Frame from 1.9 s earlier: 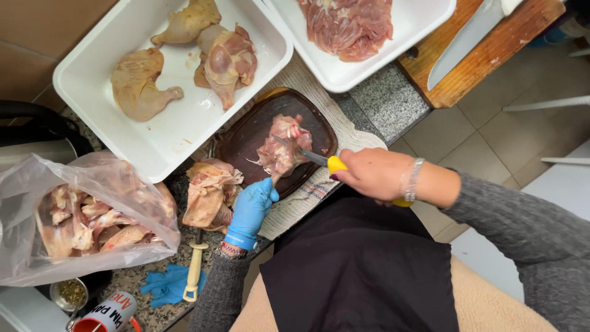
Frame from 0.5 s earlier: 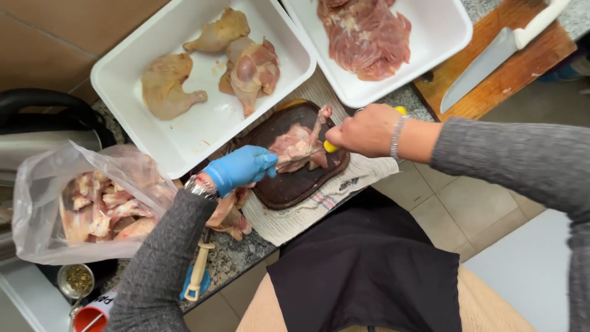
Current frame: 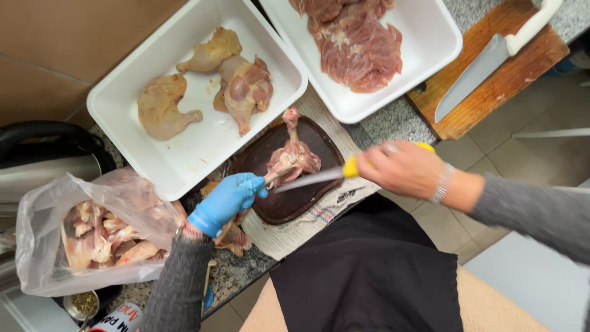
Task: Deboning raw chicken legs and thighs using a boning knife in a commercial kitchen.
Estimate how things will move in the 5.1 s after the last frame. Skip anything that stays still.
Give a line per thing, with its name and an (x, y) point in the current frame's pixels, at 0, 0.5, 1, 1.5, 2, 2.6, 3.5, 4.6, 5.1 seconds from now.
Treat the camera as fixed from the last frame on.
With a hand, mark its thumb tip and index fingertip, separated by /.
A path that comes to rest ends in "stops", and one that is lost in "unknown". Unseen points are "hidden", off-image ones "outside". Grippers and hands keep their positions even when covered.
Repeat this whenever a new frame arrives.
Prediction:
yellow-handled boning knife: (347, 170) (395, 179) (340, 171) (349, 182) (319, 183) (267, 245) (267, 245) (364, 222) (414, 170)
skinless chicken leg meat: (295, 160) (303, 148) (300, 154) (300, 154) (300, 154) (300, 154) (300, 154) (316, 157) (269, 163)
chicken leg bone: (293, 152) (305, 180) (306, 177) (300, 185) (233, 188) (185, 201) (124, 218) stops
plastic bag of bones: (103, 234) (103, 234) (103, 234) (103, 234) (103, 234) (136, 236) (84, 257) (112, 224) (112, 224)
left hand: (262, 181)/(263, 196) (271, 191)/(266, 192) (267, 190)/(269, 187) (267, 200)/(268, 201) (209, 249)/(208, 252) (83, 228)/(89, 229) (102, 304)/(64, 278) (308, 176)/(298, 158) (281, 177)/(261, 173)
right hand: (375, 167)/(365, 157) (404, 192)/(408, 174) (354, 183)/(366, 167) (360, 192)/(368, 179) (336, 190)/(345, 177) (151, 179)/(169, 175) (46, 127)/(79, 126) (389, 232)/(390, 216) (408, 201)/(407, 197)

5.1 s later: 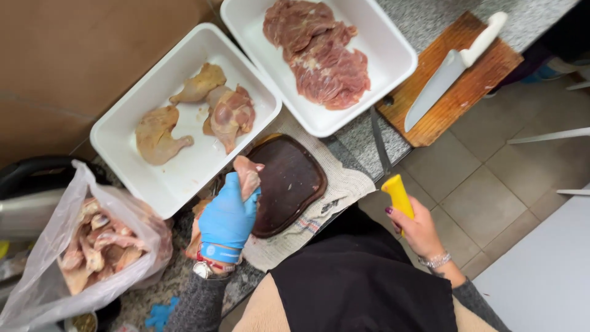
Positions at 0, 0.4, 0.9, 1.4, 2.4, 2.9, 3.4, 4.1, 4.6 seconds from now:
yellow-handled boning knife: (391, 182) (377, 171) (338, 195) (292, 176) (322, 214) (382, 214) (480, 124) (436, 137) (350, 183)
skinless chicken leg meat: (247, 175) (287, 171) (295, 172) (295, 173) (297, 171) (307, 173) (322, 148) (322, 21) (322, 21)
raw chicken leg quarter: (232, 115) (232, 115) (232, 115) (232, 115) (232, 115) (232, 115) (232, 115) (232, 115) (262, 98)
left hand: (260, 189)/(242, 185) (271, 174)/(264, 163) (273, 197)/(281, 182) (276, 201)/(278, 191) (284, 211)/(284, 199) (300, 169)/(275, 163) (345, 122)/(338, 91) (196, 99)/(183, 96) (261, 107)/(246, 104)
right hand: (389, 213)/(389, 209) (380, 201)/(381, 203) (350, 206)/(351, 188) (319, 194)/(296, 178) (336, 236)/(327, 216) (392, 229)/(388, 202) (481, 146)/(471, 118) (439, 148)/(425, 121) (365, 188)/(357, 167)

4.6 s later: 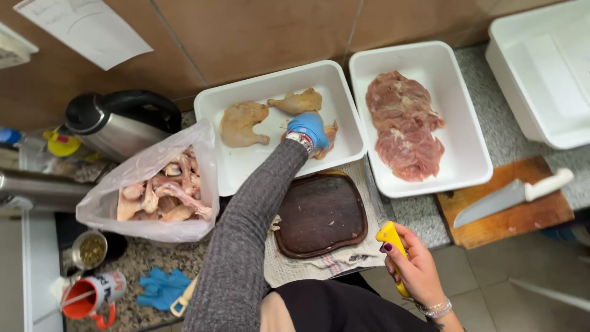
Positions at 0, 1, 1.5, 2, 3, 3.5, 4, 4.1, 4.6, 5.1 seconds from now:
yellow-handled boning knife: (386, 231) (422, 247) (398, 249) (385, 258) (372, 241) (375, 239) (361, 225) (358, 224) (374, 225) (355, 185)
raw chicken leg quarter: (325, 138) (316, 194) (317, 209) (331, 214) (338, 205) (340, 207) (337, 206) (339, 207) (331, 218) (329, 218)
left hand: (325, 144)/(313, 137) (328, 228)/(341, 231) (318, 232)/(318, 231) (320, 195)/(318, 197) (336, 219)/(331, 208) (336, 219)/(335, 214) (335, 222)/(335, 216) (334, 221)/(334, 217) (318, 225)/(321, 220) (317, 234)/(320, 230)
right hand: (389, 247)/(387, 226) (423, 265)/(425, 245) (403, 265)/(405, 254) (387, 272)/(398, 270) (369, 253)/(384, 251) (372, 252)/(387, 250) (361, 241)/(375, 241) (359, 237)/(373, 237) (371, 239)/(387, 233) (352, 200)/(368, 191)

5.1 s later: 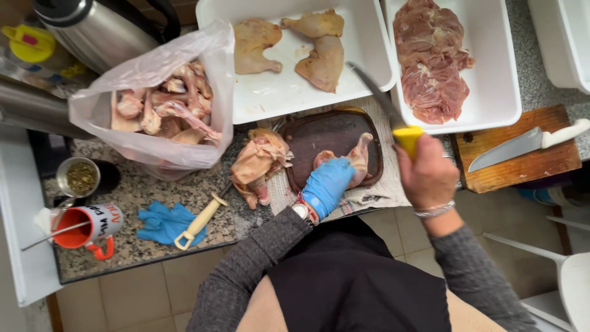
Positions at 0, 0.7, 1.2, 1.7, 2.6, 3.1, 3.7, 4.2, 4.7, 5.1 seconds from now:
yellow-handled boning knife: (404, 132) (398, 181) (411, 210) (451, 162) (424, 171) (418, 170) (439, 129) (404, 151) (413, 156) (374, 210)
raw chicken leg quarter: (352, 166) (342, 182) stops
cream-handled honing steel: (219, 199) (217, 221) (208, 327) (324, 264) (320, 207) (328, 213) (325, 208) (323, 211) (312, 202) (312, 207)
left hand: (342, 182)/(345, 178) (214, 232)/(204, 236) outside (337, 285)/(326, 271) (329, 221)/(317, 215) (337, 229)/(325, 218) (331, 222)/(319, 213) (328, 222)/(318, 220) (316, 212)/(305, 207) (321, 214)/(309, 210)
right hand: (397, 149)/(419, 140) (386, 199)/(406, 182) (405, 226)/(412, 204) (436, 173)/(451, 163) (419, 180)/(417, 178) (419, 180)/(414, 179) (433, 144)/(440, 141) (412, 154)/(400, 163) (411, 170)/(407, 164) (375, 208)/(379, 196)

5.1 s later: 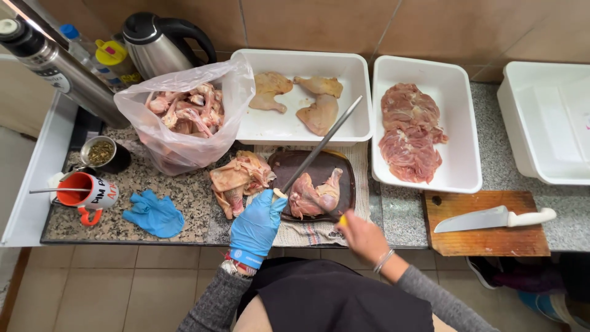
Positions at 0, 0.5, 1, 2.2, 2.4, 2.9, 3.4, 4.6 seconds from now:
yellow-handled boning knife: (340, 219) (330, 219) (338, 226) (361, 197) (381, 201) (384, 228) (400, 217) (396, 218)
raw chicken leg quarter: (315, 196) (315, 196) (315, 196) (315, 196) (340, 185) (331, 195) (326, 193) (321, 171)
cream-handled honing steel: (280, 194) (266, 181) (262, 207) (225, 183) stops
left hand: (285, 197)/(277, 196) (270, 186)/(264, 185) (264, 213)/(257, 211) (257, 189)/(254, 180) (332, 186)/(333, 176) (338, 165)/(332, 167) (343, 170)/(338, 171) (344, 181)/(344, 170)
right hand: (341, 218)/(347, 208) (339, 210)/(337, 220) (340, 227)/(350, 219) (358, 213)/(367, 203) (377, 213)/(383, 210) (384, 242)/(395, 239) (393, 228)/(409, 227) (389, 226)/(401, 225)

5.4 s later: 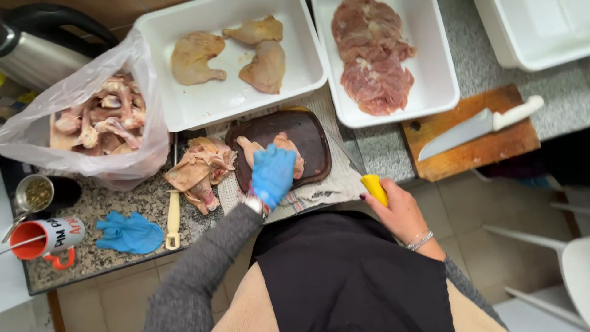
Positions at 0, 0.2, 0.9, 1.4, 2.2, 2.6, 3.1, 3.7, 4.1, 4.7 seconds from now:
yellow-handled boning knife: (367, 180) (363, 177) (359, 177) (358, 178) (331, 175) (336, 176) (314, 171) (337, 152) (343, 170) (298, 159)
left hand: (291, 169)/(290, 165) (294, 174)/(286, 165) (291, 165)/(276, 161) (271, 140)/(267, 149) (280, 153)/(278, 151) (284, 173)/(290, 160) (287, 171)/(292, 162) (293, 172)/(285, 170) (270, 128)/(270, 134) (274, 127)/(268, 126)
right hand: (365, 196)/(379, 187) (362, 195)/(374, 185) (359, 194)/(371, 185) (359, 196)/(369, 187) (340, 192)/(345, 179) (342, 190)/(347, 176) (324, 186)/(332, 174) (337, 176)/(347, 162) (352, 182)/(355, 178) (303, 164)/(308, 160)

